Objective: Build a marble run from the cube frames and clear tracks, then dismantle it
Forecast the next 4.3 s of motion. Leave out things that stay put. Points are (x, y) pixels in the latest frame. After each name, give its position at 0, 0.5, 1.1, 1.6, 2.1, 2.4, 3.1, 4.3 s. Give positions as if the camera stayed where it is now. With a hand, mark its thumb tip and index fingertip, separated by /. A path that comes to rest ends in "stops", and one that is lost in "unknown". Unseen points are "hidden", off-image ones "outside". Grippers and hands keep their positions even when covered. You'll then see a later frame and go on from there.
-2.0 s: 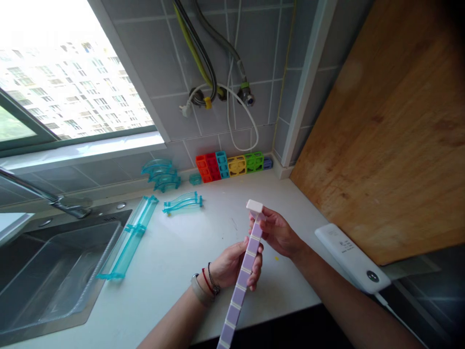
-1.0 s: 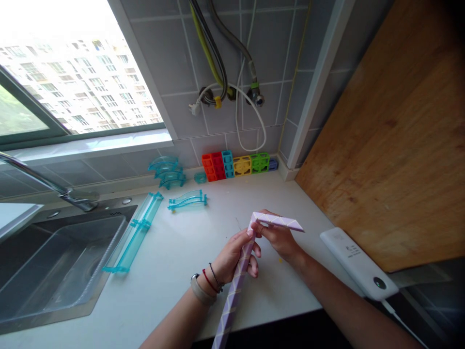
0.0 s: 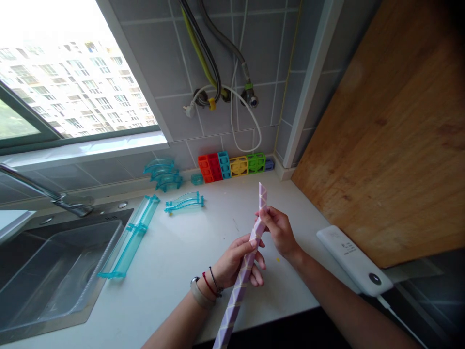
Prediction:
purple and white snake puzzle: (246, 265) (243, 262) (244, 267) (248, 263) (221, 256) (215, 242) (217, 174) (227, 183)
left hand: (256, 240)/(262, 245) (246, 231)/(260, 246) (250, 233)/(261, 238) (254, 234)/(257, 238) (193, 216)/(198, 214) (175, 220)/(185, 217) (211, 213)/(213, 213) (214, 216)/(216, 217)
right hand: (262, 211)/(259, 218) (258, 213)/(251, 215) (251, 225)/(251, 229) (254, 214)/(254, 224) (241, 237)/(236, 241) (247, 281)/(232, 255) (250, 182)/(248, 176) (254, 169)/(257, 168)

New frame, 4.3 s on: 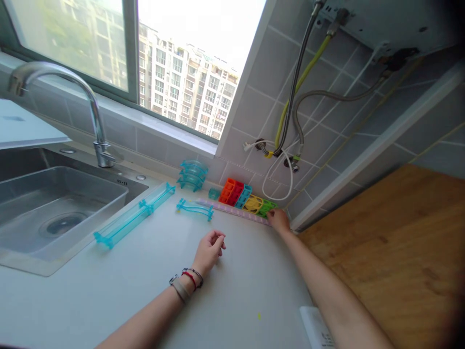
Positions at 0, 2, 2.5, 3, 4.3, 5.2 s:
orange cube frame: (230, 183) (230, 183) (222, 180) (231, 184) (236, 188) (233, 233)
orange cube frame: (227, 192) (227, 192) (223, 189) (227, 193) (230, 196) (228, 241)
orange cube frame: (223, 199) (223, 199) (222, 198) (223, 200) (224, 205) (223, 246)
red cube frame: (239, 186) (239, 186) (231, 180) (239, 187) (245, 190) (245, 229)
red cube frame: (235, 195) (235, 195) (231, 189) (236, 195) (240, 200) (240, 240)
red cube frame: (231, 202) (231, 202) (230, 198) (232, 203) (234, 208) (236, 248)
blue cube frame: (248, 190) (248, 190) (240, 181) (248, 192) (250, 202) (255, 226)
blue cube frame: (243, 198) (243, 198) (239, 190) (244, 199) (247, 207) (251, 236)
blue cube frame: (239, 205) (239, 205) (239, 199) (239, 206) (242, 212) (247, 244)
yellow cube frame: (252, 200) (251, 203) (250, 196) (260, 226) stops
yellow cube frame: (259, 203) (257, 205) (258, 197) (261, 218) stops
left hand: (226, 236)/(224, 238) (228, 241)/(229, 244) (229, 242)/(230, 245) (229, 242)/(230, 245) (226, 238)/(225, 234) (240, 246)/(236, 231)
right hand: (266, 213)/(267, 213) (252, 208)/(249, 195) (254, 201)/(253, 194) (247, 205)/(247, 191) (242, 197)/(239, 185) (254, 232)/(250, 207)

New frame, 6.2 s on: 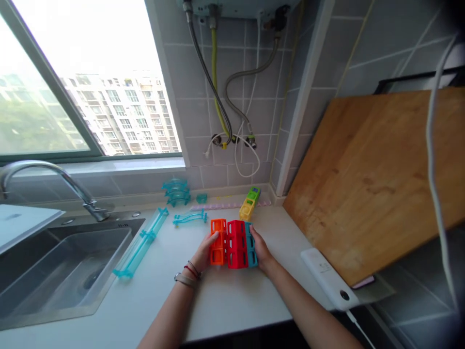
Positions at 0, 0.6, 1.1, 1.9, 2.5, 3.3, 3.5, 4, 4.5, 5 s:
orange cube frame: (219, 227) (198, 221) (227, 265) (220, 259) stops
orange cube frame: (218, 242) (201, 235) (219, 272) (199, 286) (232, 258) (254, 252) (259, 251) (269, 249) stops
orange cube frame: (217, 258) (204, 248) (213, 278) (197, 298) (207, 288) (178, 253) stops
red cube frame: (236, 229) (234, 223) (234, 222) (234, 222) (234, 222) (234, 223) (231, 224) (209, 220) (200, 229) (200, 229)
red cube frame: (236, 245) (233, 233) (234, 233) (234, 233) (234, 233) (235, 233) (230, 236) stops
red cube frame: (236, 261) (238, 242) (238, 241) (238, 241) (238, 241) (238, 241) (238, 241) (238, 241) (238, 241) (233, 243)
blue cube frame: (251, 245) (245, 236) (247, 236) (247, 236) (247, 236) (246, 237) (240, 239) (240, 239) (240, 239) (238, 235)
blue cube frame: (253, 260) (248, 245) (250, 244) (250, 244) (250, 244) (250, 244) (250, 244) (250, 244) (250, 244) (240, 249)
left hand: (219, 233)/(226, 233) (196, 225)/(208, 225) (226, 284)/(223, 273) (209, 292)/(201, 265) (214, 296)/(209, 280) (235, 244)/(230, 218) (240, 235)/(234, 219) (216, 224)/(208, 218) (212, 239)/(218, 219) (238, 248)/(236, 228)
right hand: (251, 226)/(239, 231) (244, 235)/(251, 222) (222, 285)/(221, 255) (222, 270)/(221, 255) (233, 267)/(228, 252) (248, 235)/(252, 216) (244, 230)/(245, 220) (242, 233)/(244, 222) (241, 235)/(242, 223) (251, 230)/(250, 222)

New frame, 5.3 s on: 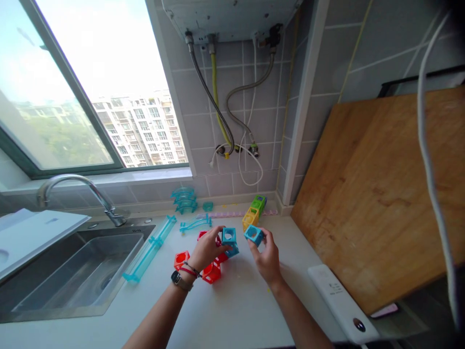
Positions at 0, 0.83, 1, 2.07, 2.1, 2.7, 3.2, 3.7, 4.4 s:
orange cube frame: (211, 273) (221, 252) (224, 255) hidden hidden hidden hidden hidden (225, 241)
red cube frame: (219, 242) (198, 242) (201, 246) (215, 258) (215, 258) (220, 257) (214, 243) (216, 240) (236, 241)
red cube frame: (222, 256) (207, 238) (207, 242) (211, 263) (212, 263) (217, 261) (205, 258) (209, 254) (209, 265)
blue cube frame: (254, 235) (228, 246) stops
blue cube frame: (229, 236) (190, 225) (195, 226) (213, 238) (213, 238) (222, 242) (227, 237) (225, 235) (244, 244)
blue cube frame: (232, 250) (203, 225) (205, 228) (219, 248) (221, 248) (222, 245) (223, 249) (221, 248) (228, 261)
left hand: (230, 247)/(227, 230) (197, 227)/(196, 226) (200, 229)/(200, 226) (217, 243)/(218, 234) (216, 242)/(218, 235) (221, 245)/(222, 232) (213, 237)/(220, 233) (215, 237)/(217, 232) (227, 260)/(225, 231)
right hand: (251, 241)/(258, 230) (228, 267)/(233, 239) (226, 262)/(225, 247) (234, 247)/(235, 238) (236, 245)/(236, 237) (233, 247)/(238, 233) (237, 244)/(234, 240) (237, 244)/(240, 237) (238, 244)/(239, 235)

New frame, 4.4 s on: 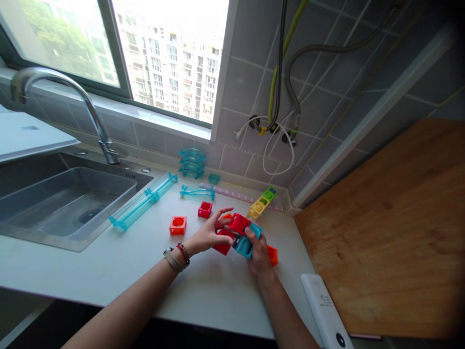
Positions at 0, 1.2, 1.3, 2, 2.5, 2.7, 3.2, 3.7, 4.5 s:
red cube frame: (239, 224) (206, 221) stops
red cube frame: (222, 244) (213, 247) (213, 247) (213, 247) (213, 247) (213, 247) (213, 247) (213, 244) (162, 235)
blue cube frame: (254, 232) (230, 237) (228, 238) (230, 249) (246, 245) (279, 223) (279, 231) stops
blue cube frame: (244, 247) (234, 246) (233, 247) (225, 237) (231, 238) (226, 233) (235, 243) (278, 232) (293, 250)
left hand: (234, 242)/(235, 211) (236, 244)/(240, 229) (235, 239)/(241, 228) (236, 242)/(237, 232) (236, 248)/(232, 233) (232, 237)/(231, 229) (239, 262)/(246, 235) (234, 253)/(235, 241) (170, 230)/(171, 218)
right hand: (247, 229)/(246, 220) (222, 251)/(228, 230) (221, 255)/(229, 229) (252, 217)/(252, 214) (249, 249)/(243, 233) (278, 224)/(278, 211) (248, 246)/(247, 224) (281, 232)/(281, 224) (274, 276)/(267, 273)

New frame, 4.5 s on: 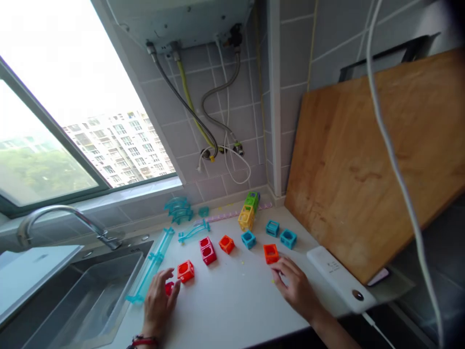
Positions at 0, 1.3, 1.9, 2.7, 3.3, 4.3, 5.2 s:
blue cube frame: (248, 238) (253, 260) (238, 269) stops
yellow cube frame: (246, 217) (222, 243) (222, 260) (216, 264) (236, 242) (219, 250) (219, 250)
yellow cube frame: (246, 226) (237, 244) (237, 259) (228, 258) (243, 241) (225, 243) (227, 242)
yellow cube frame: (248, 209) (223, 229) (221, 240) (208, 245) (212, 269) (189, 282) (186, 282)
yellow cube frame: hidden (236, 230) (242, 235) (236, 238) hidden (207, 267) (207, 267)
green cube frame block: (252, 201) (229, 208) (229, 226) stops
purple cube frame: (256, 196) (239, 187) (228, 215) stops
left hand: (178, 281)/(175, 270) (233, 231)/(228, 220) (222, 240)/(220, 231) (203, 248)/(203, 238) (209, 274)/(210, 256) (181, 289)/(179, 277) (243, 276)/(249, 273)
right hand: (275, 271)/(268, 272) (257, 254)/(255, 238) (247, 229)/(241, 231) (224, 273)/(225, 248) (237, 244)/(239, 239) (233, 250)/(230, 246) (230, 224)/(225, 213)

